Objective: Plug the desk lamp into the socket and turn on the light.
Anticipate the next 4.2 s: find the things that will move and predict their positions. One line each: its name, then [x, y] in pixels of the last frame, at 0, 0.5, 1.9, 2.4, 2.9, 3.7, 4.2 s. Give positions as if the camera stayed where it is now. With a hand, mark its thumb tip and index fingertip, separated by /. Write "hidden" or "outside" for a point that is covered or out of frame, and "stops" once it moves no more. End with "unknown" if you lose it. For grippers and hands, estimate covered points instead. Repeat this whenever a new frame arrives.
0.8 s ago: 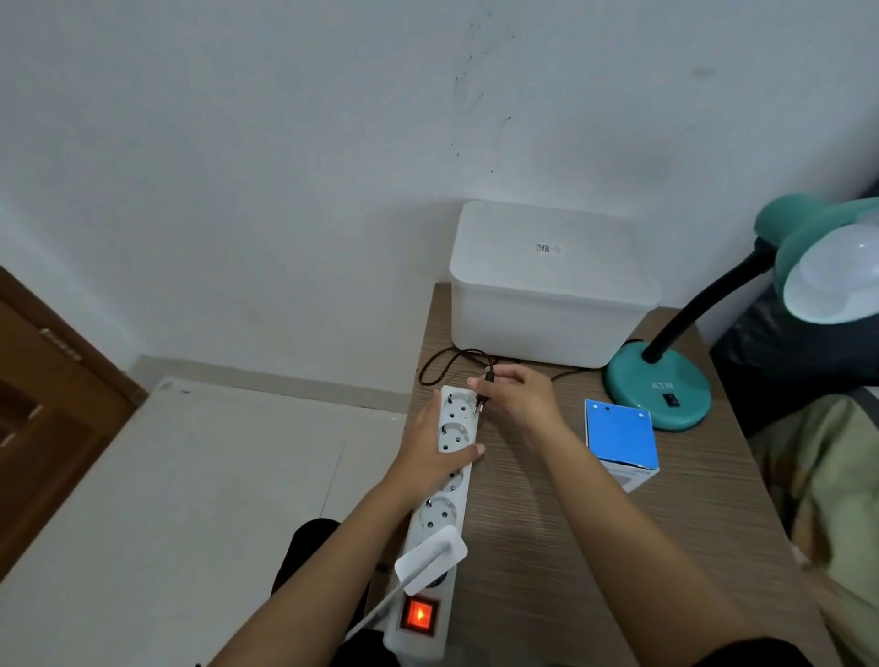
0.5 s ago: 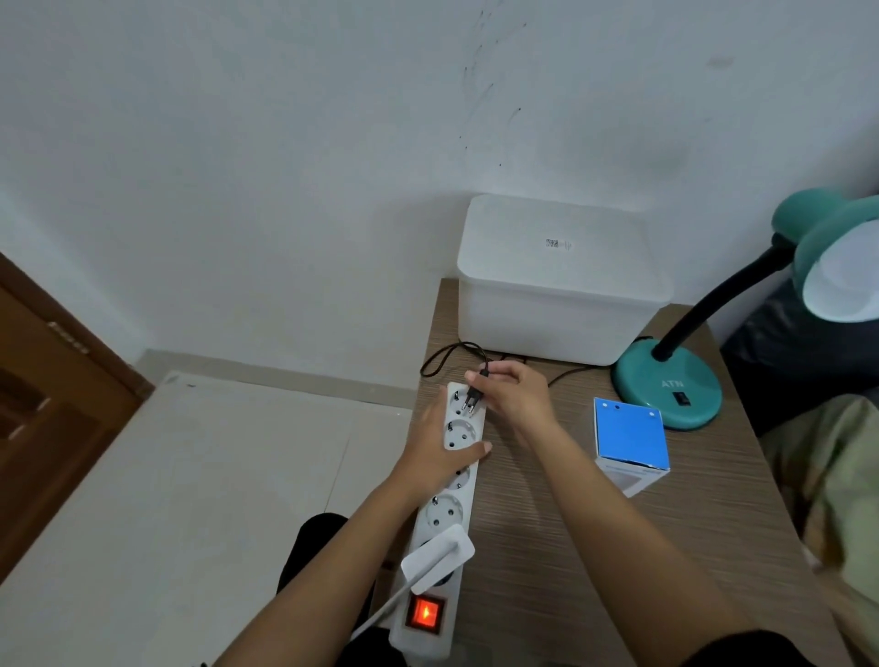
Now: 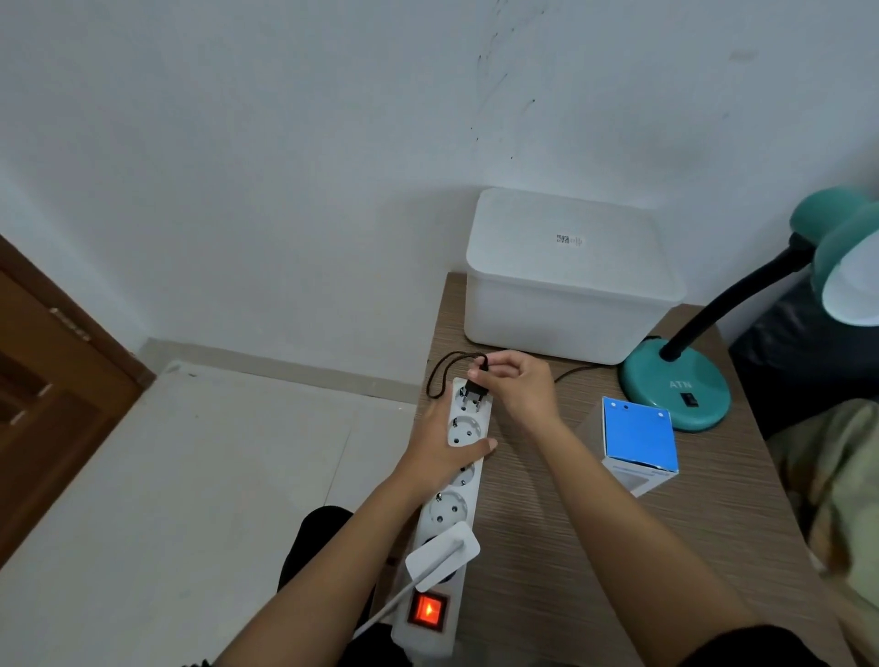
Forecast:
left hand: [496, 437]/[477, 381] [493, 437]/[472, 381] [474, 433]/[455, 437] [725, 380]/[706, 349] [700, 410]/[685, 353] [710, 414]/[684, 365] [701, 416]/[688, 365]
right hand: [467, 372]/[481, 361] [462, 384]/[462, 375] [510, 373]/[501, 350] [753, 395]/[748, 369] [697, 392]/[707, 376] [686, 401]/[697, 383] [689, 392]/[720, 366]

